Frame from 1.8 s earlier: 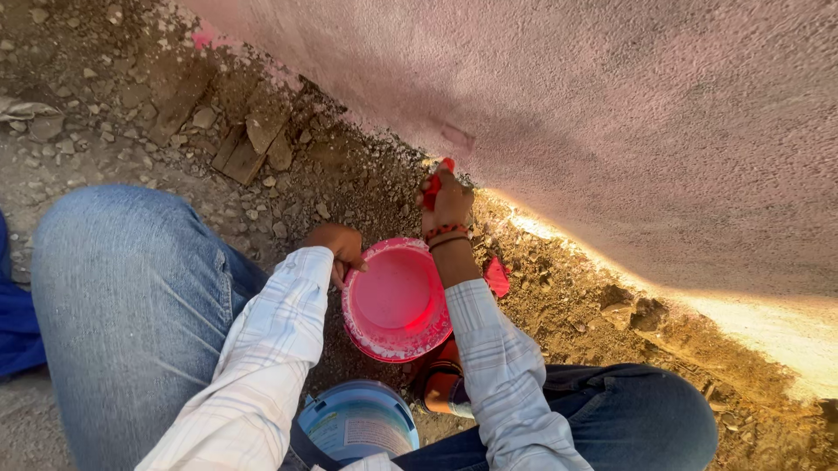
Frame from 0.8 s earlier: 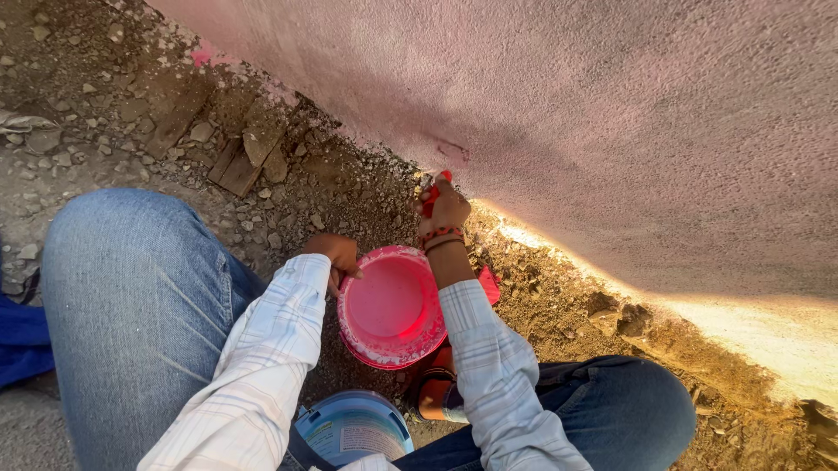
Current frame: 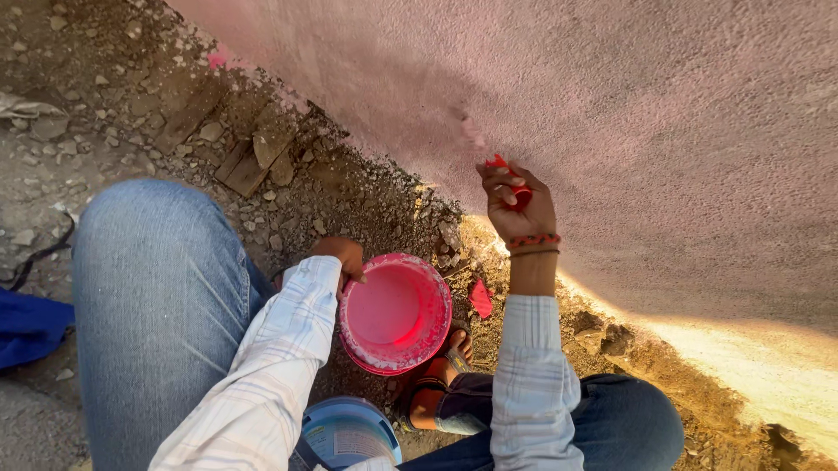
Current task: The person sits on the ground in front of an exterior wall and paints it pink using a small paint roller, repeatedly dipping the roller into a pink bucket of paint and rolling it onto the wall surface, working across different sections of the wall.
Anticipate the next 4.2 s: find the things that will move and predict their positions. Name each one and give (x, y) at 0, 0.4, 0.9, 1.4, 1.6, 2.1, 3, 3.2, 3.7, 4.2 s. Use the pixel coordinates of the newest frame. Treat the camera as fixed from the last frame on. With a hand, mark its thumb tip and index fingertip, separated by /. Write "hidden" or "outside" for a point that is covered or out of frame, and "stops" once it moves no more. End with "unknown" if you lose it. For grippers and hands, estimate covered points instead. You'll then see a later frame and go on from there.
small paint roller with red handle: (498, 162) (484, 163) (461, 151) (447, 131) (498, 133) (446, 132) (440, 118) (472, 140) (443, 136) (404, 115)
left hand: (364, 282)/(346, 287) (370, 280)/(353, 272) (372, 282)/(357, 267) (378, 282)/(361, 267) (381, 284)/(364, 271) (382, 285)/(367, 271) (379, 281)/(364, 269) (382, 281)/(366, 268) (382, 283)/(365, 271) (379, 288)/(363, 273)
right hand: (511, 161)/(482, 160) (504, 170)/(473, 163) (479, 151)/(457, 147) (461, 120)/(440, 117) (518, 143)/(487, 138) (450, 144)/(440, 144) (439, 140)/(448, 119) (475, 165)/(482, 143) (438, 154)/(448, 135) (402, 137)/(411, 116)

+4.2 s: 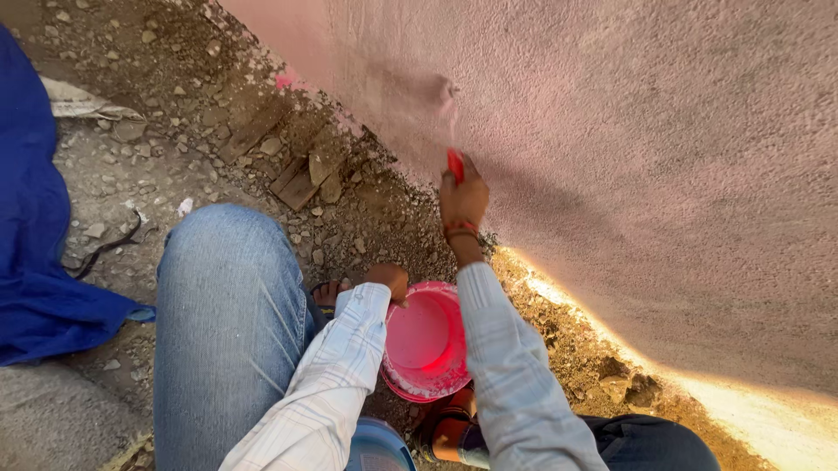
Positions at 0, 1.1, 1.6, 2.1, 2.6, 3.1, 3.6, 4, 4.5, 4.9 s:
small paint roller with red handle: (453, 147) (484, 318) (404, 335) (411, 347) (433, 319) (442, 352) (473, 349) (479, 349) (477, 338) (469, 332)
left hand: (408, 311)/(393, 293) (403, 298)/(386, 293) (399, 299)/(380, 290) (402, 303)/(384, 286) (405, 300)/(388, 287) stops
right hand: (449, 168)/(459, 148) (503, 334)/(495, 319) (411, 340)/(408, 329) (422, 360)/(422, 357) (430, 325)/(429, 316) (458, 369)/(445, 342) (493, 373)/(489, 355) (496, 368)/(509, 372) (484, 346)/(497, 345) (475, 341)/(484, 339)

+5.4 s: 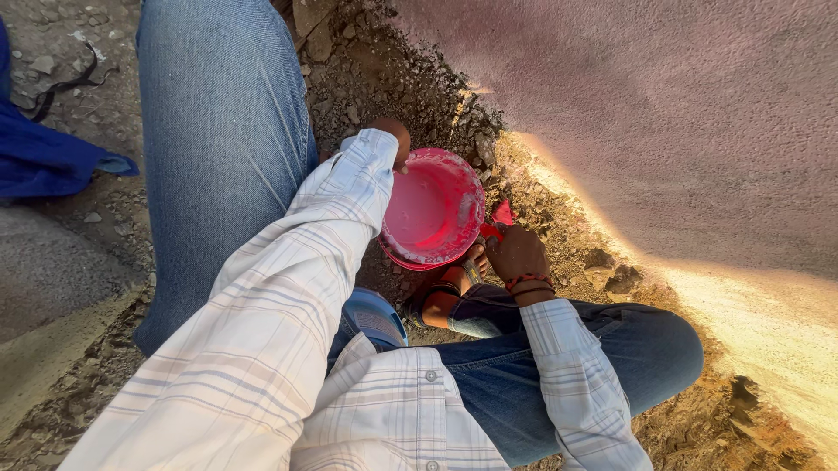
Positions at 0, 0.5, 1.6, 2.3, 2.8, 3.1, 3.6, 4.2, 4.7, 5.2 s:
small paint roller with red handle: (482, 229) (467, 218) (447, 237) (447, 245) (434, 239) (460, 213) (552, 30) outside outside (419, 9)
left hand: (407, 173)/(386, 166) (405, 176)/(385, 169) (417, 173)/(397, 172) (415, 174)/(395, 174) (410, 174)/(391, 173) (404, 178)/(386, 176) (405, 174)/(393, 169) (418, 179)/(416, 177) (430, 177)/(428, 179) (428, 169)/(425, 170)
right hand: (490, 238)/(505, 243) (475, 229)/(477, 219) (463, 248)/(460, 247) (464, 260)/(462, 257) (444, 250)/(445, 253) (477, 240)/(487, 234) (555, 71)/(569, 26) outside outside (404, 3)/outside

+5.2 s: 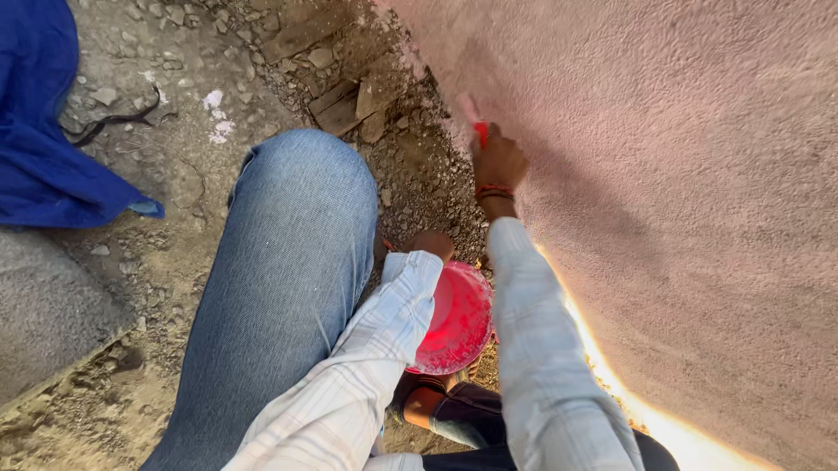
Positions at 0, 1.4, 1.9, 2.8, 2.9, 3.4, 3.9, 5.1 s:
small paint roller with red handle: (479, 127) (517, 158) (662, 235) (667, 295) (643, 286) (772, 295) (755, 306) (782, 309)
left hand: (442, 251)/(437, 249) (424, 264)/(420, 258) (414, 258)/(408, 241) (401, 245)/(381, 242) stops
right hand: (467, 119)/(488, 111) (516, 166)/(534, 157) (667, 260)/(693, 253) (605, 302)/(636, 310) (582, 294)/(617, 299) (679, 313)/(747, 316) (664, 322)/(752, 323) (688, 318)/(760, 327)

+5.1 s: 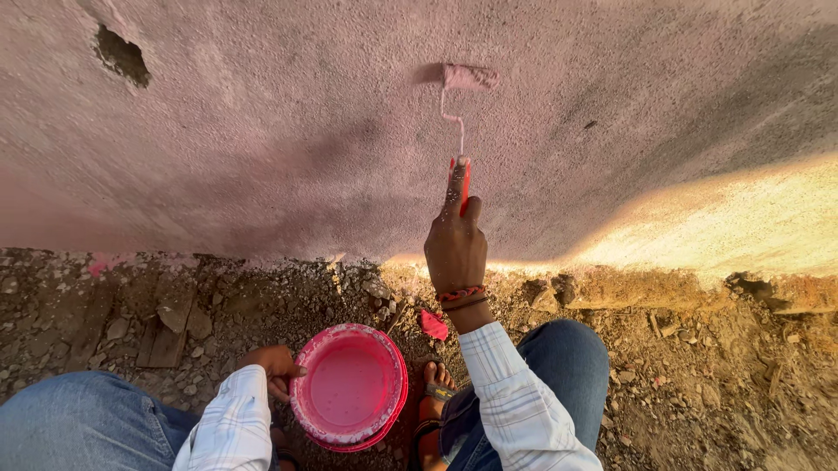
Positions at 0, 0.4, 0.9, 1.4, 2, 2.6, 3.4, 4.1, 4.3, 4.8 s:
small paint roller with red handle: (461, 154) (504, 109) (497, 63) (541, 60) (438, 39) (448, 97) (324, 112) (225, 124) (261, 122) (220, 102)
left hand: (308, 369)/(300, 384) (307, 372)/(300, 385) (311, 370)/(294, 388) (319, 364)/(305, 382) (325, 364)/(304, 363) (326, 362)/(307, 367) (330, 361)/(315, 364) (333, 357)/(319, 360) stops
right hand: (444, 213)/(466, 175) (490, 162)/(505, 138) (517, 112)/(518, 93) (559, 95)/(546, 69) (472, 83)/(435, 44) (472, 131)/(443, 104) (354, 138)/(323, 119) (264, 139)/(253, 137) (299, 137)/(263, 124) (252, 130)/(229, 112)

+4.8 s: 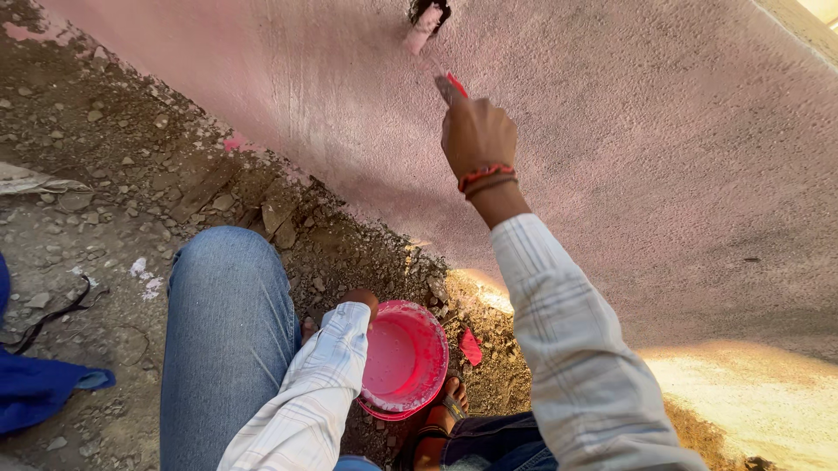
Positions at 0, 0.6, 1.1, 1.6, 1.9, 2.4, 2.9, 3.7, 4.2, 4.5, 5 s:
small paint roller with red handle: (448, 77) (550, 41) outside outside outside outside outside (531, 18) (534, 30) (572, 52) (637, 121)
left hand: (375, 323)/(364, 319) (381, 320)/(372, 316) (379, 318)/(372, 315) (378, 317)/(373, 314) (374, 315)/(371, 310) (374, 315)/(368, 311) (373, 312)/(365, 306) (377, 309)/(364, 299) (380, 312)/(364, 300) (387, 299)/(370, 285) (501, 175)/(505, 166)
right hand: (456, 111)/(449, 88) (548, 95)/(552, 62) outside (583, 44)/(577, 10) (609, 34)/(594, 1) (566, 39)/(552, 2) (504, 13)/outside (553, 58)/(542, 37) (547, 81)/(551, 53) (572, 101)/(584, 65) (632, 163)/(645, 156)

